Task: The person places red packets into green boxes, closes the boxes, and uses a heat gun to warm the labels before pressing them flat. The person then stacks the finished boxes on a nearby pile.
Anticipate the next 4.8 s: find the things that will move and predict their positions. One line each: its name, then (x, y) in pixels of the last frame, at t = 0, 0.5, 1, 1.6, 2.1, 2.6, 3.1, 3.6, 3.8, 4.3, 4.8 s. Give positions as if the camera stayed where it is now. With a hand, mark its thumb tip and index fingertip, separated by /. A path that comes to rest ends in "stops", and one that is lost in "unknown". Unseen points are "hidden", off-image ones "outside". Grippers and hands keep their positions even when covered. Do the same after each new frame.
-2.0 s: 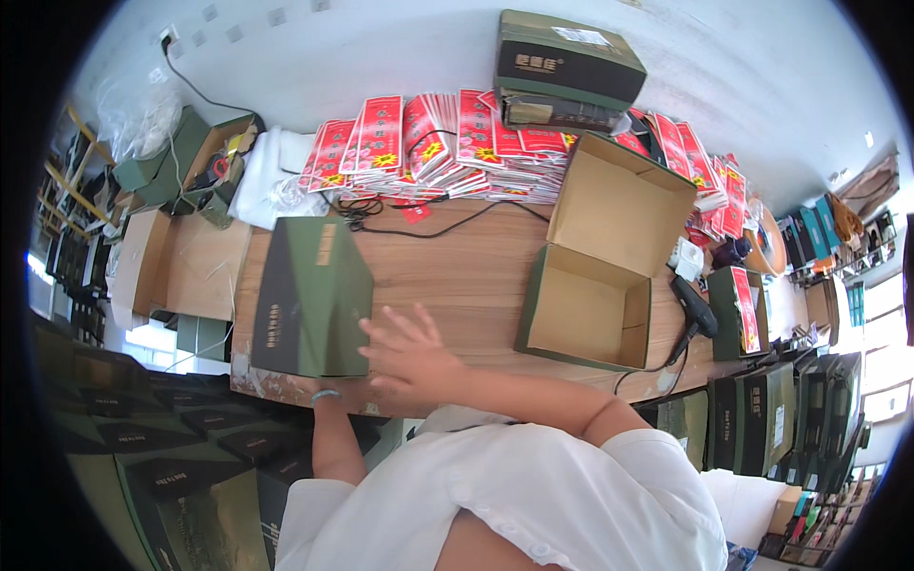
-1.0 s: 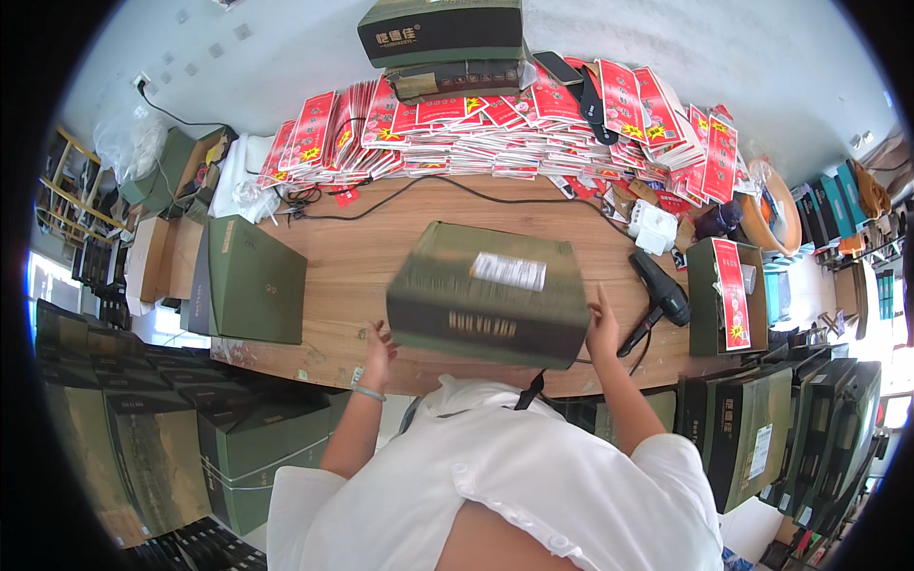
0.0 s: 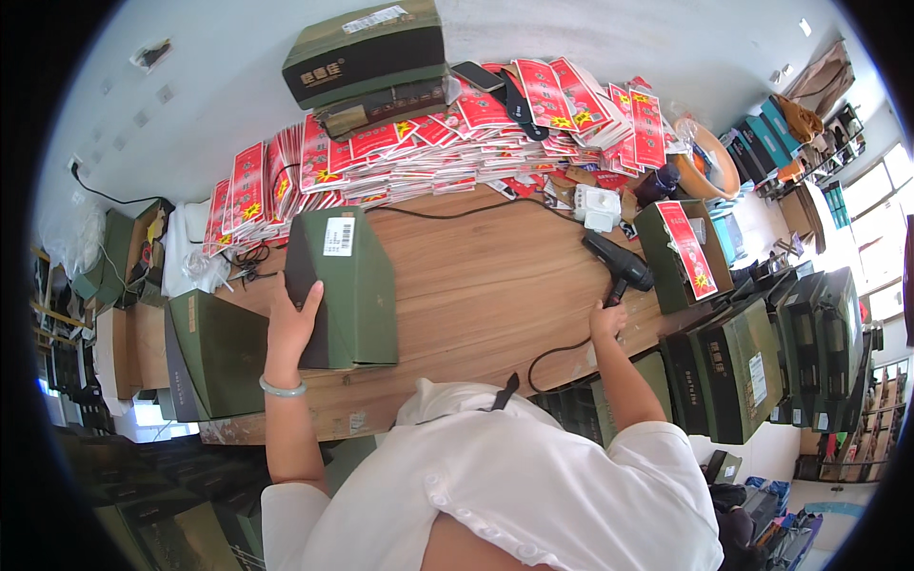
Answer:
green and black shoebox with a shipping label: (343, 290) (405, 283) (367, 286) (335, 305) (332, 305) (329, 305) (330, 303) (330, 306) stops
black hair dryer: (620, 264) (620, 265) (592, 228) (508, 278) (492, 293) (496, 301) (493, 310) (497, 292) (497, 281) (502, 269) (498, 267)
white barcode label: (338, 237) (459, 250) (403, 268) (298, 327) stops
left hand: (316, 283)/(288, 268) (406, 358)/(365, 293) (378, 361)/(352, 291) (377, 362)/(337, 297) unknown
right hand: (598, 303)/(619, 305) (606, 282)/(604, 285) (606, 278)/(599, 276) (516, 350)/(525, 315) (495, 369)/(511, 335) (499, 373)/(515, 335) (496, 383)/(510, 348) (502, 367)/(517, 332) (508, 357)/(519, 317) (503, 345)/(518, 303) (499, 345)/(512, 304)

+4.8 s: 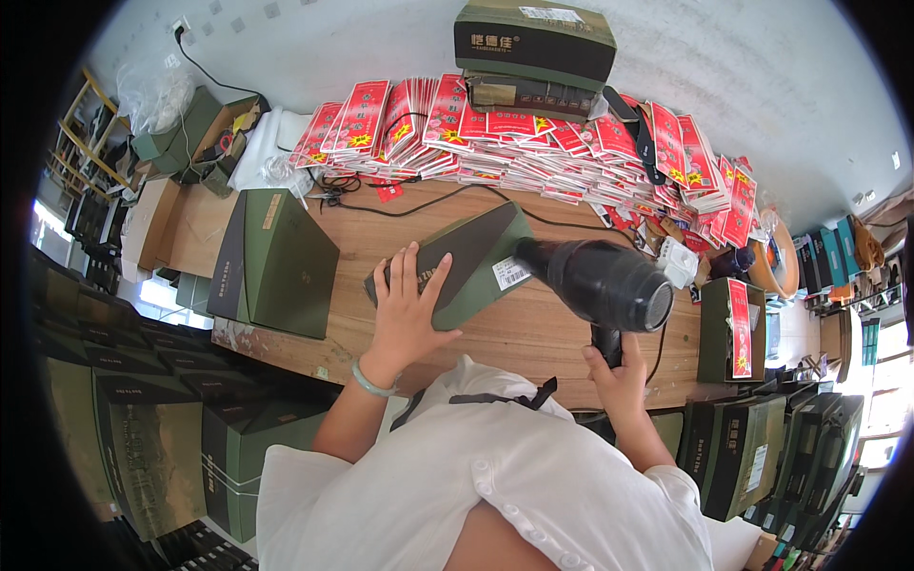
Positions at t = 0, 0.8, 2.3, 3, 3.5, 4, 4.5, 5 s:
black hair dryer: (600, 281) (576, 301) (601, 287) (584, 291) (583, 310) (596, 293) (598, 283) (647, 268)
white barcode label: (510, 271) (510, 271) (510, 271) (510, 271) (510, 271) (510, 271) (510, 271) (523, 256)
right hand: (584, 351)/(606, 319) (567, 372)/(582, 349) (588, 353)/(609, 323) (574, 359)/(591, 332) (571, 376)/(585, 360) (584, 360)/(605, 331) (586, 349)/(606, 320) (624, 323)/(635, 311)

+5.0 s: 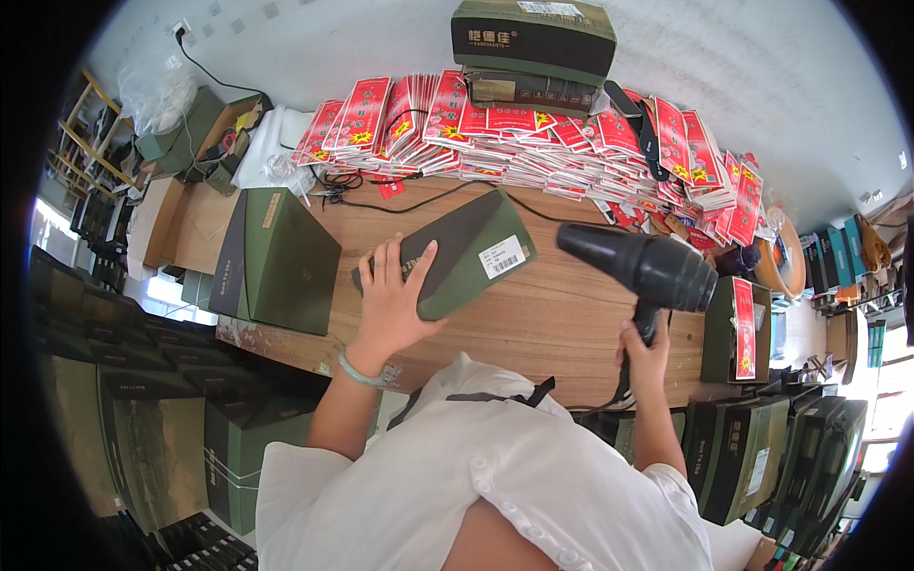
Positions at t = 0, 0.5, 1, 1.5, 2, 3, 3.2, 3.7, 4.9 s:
green and black shoebox with a shipping label: (446, 257) (475, 302) (485, 316) (474, 321) (472, 321) (471, 321) (470, 321) (469, 319) (504, 241)
black hair dryer: (646, 267) (665, 312) stops
white barcode label: (501, 257) (543, 301) (547, 306) (536, 315) (535, 317) (533, 316) (532, 316) (535, 322) (555, 325)
left hand: (440, 321)/(434, 244) (457, 375)/(464, 306) (468, 387)/(484, 335) (474, 386)/(487, 337) (476, 385)/(489, 336) (478, 382)/(490, 334) (478, 383)/(489, 333) (475, 381)/(486, 330) (273, 277)/(226, 243)
right hand: (623, 323)/(635, 310) (663, 328)/(656, 340) (580, 286)/(588, 274) (548, 292)/(550, 286) (550, 294)/(550, 287) (552, 298)/(552, 290) (550, 302)/(551, 295) (564, 311)/(565, 306) (550, 330)/(576, 300)

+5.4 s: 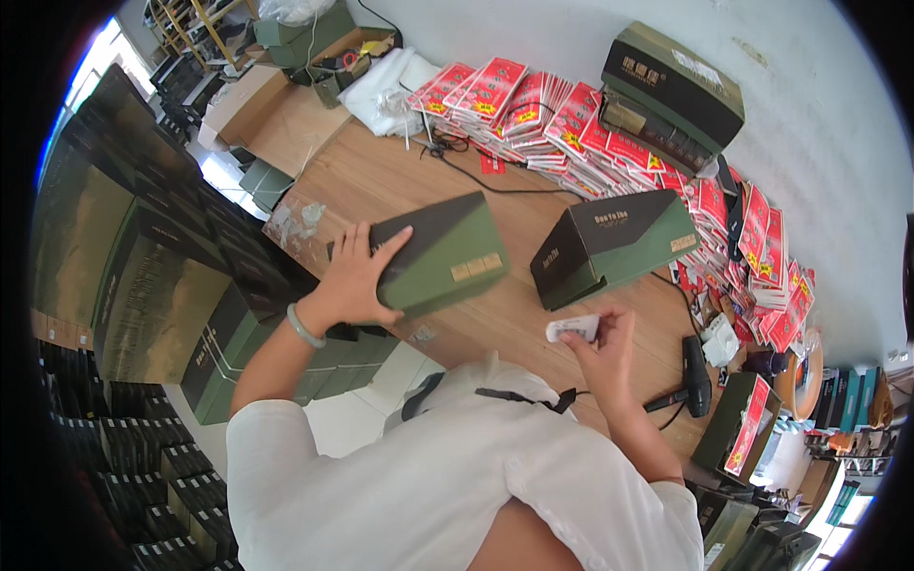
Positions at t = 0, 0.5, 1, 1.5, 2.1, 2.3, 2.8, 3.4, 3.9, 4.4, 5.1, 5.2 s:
green and black shoebox: (421, 257) (457, 303) (458, 301) (457, 304) (458, 303) (457, 303) (457, 303) (457, 309) (454, 315) (394, 276) (405, 263) (401, 255)
white barcode label: (573, 328) (522, 325) (520, 330) (512, 323) (509, 321) (512, 322) (512, 322) (513, 324) (514, 326) (421, 330) hidden hidden
left hand: (394, 310)/(408, 228) (447, 365)/(481, 319) (465, 369)/(503, 341) (479, 369)/(513, 332) (482, 369)/(516, 340) (481, 362)/(502, 336) (473, 343)/(464, 328) (452, 323)/(447, 305) (382, 332)/(384, 323) (320, 297)/(323, 284) (453, 335)/(461, 312) (444, 326)/(454, 304)
right hand: (560, 333)/(596, 312) (515, 333)/(545, 313) (515, 335)/(542, 317) (527, 313)/(539, 308) (526, 306)/(558, 278) (502, 349)/(533, 286) (504, 356)/(543, 295) (477, 282)/(512, 232) (537, 311)/(534, 293) (454, 338)/(463, 298) (629, 275)/(643, 254) (630, 287)/(643, 267)

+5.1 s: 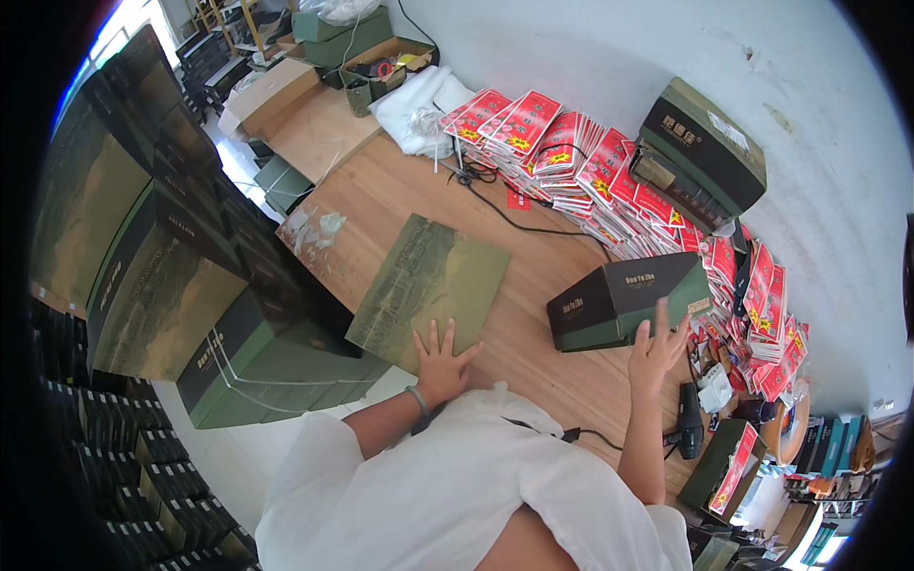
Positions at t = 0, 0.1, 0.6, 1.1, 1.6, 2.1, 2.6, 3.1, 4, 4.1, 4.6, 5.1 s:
green and black shoebox with a shipping label: (628, 303) (629, 305) (637, 353) (636, 358) (570, 324) (355, 382) (364, 536) (252, 512) stops
green and black shoebox: (428, 293) (424, 284) (354, 197) stops
green and black shoebox: hidden hidden hidden hidden hidden hidden hidden hidden (199, 386) (213, 396) (319, 407) (597, 329)
left hand: (466, 367)/(477, 346) (458, 358)/(470, 337) (374, 252)/(379, 225) (514, 369)/(518, 355) (520, 347)/(511, 344) (349, 505)/(357, 456) (369, 569)/(394, 558) (259, 483)/(258, 480) (168, 488)/(170, 460) (188, 482)/(198, 451) (282, 440)/(295, 410) (490, 319)/(510, 314)
right hand: (646, 328)/(661, 309) (644, 338)/(658, 319) (692, 380)/(688, 384) (689, 370)/(695, 376) (639, 363)/(647, 340) (560, 331)/(553, 302) (549, 340)/(543, 320) (578, 350)/(576, 332) (427, 326)/(417, 309) (355, 338)/(348, 324) (492, 410)/(475, 368) (555, 362)/(579, 325)

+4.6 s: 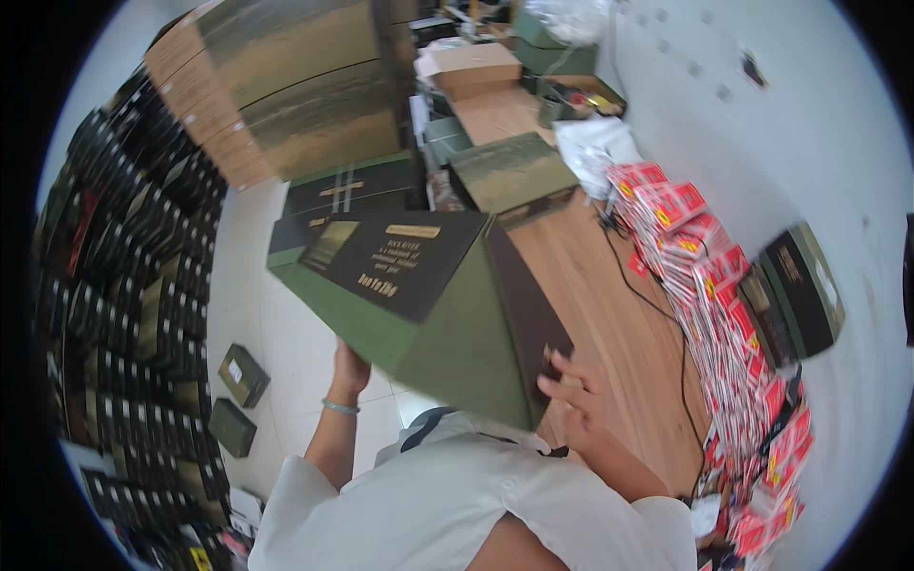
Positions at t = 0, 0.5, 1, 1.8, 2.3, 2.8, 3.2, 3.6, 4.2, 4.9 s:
green and black shoebox: (421, 307) (652, 383) (600, 408) (594, 373) (622, 353) (603, 328) (577, 291) (601, 302) stops
left hand: (341, 325)/(366, 312) (582, 333)/(594, 343) (549, 350)/(548, 360) (536, 299)/(543, 324) (527, 329)/(538, 316) (498, 305)/(503, 295) (492, 283)/(496, 261) (552, 378)/(578, 364) (553, 449)/(560, 453) (540, 551)/(554, 533)
right hand: (557, 394)/(569, 350) (616, 393)/(645, 378) (628, 459)/(628, 458) (610, 456)/(597, 451) (690, 394)/(700, 384) (621, 373)/(638, 373) (567, 483)/(593, 486) (591, 522)/(611, 531) outside outside/(459, 569)

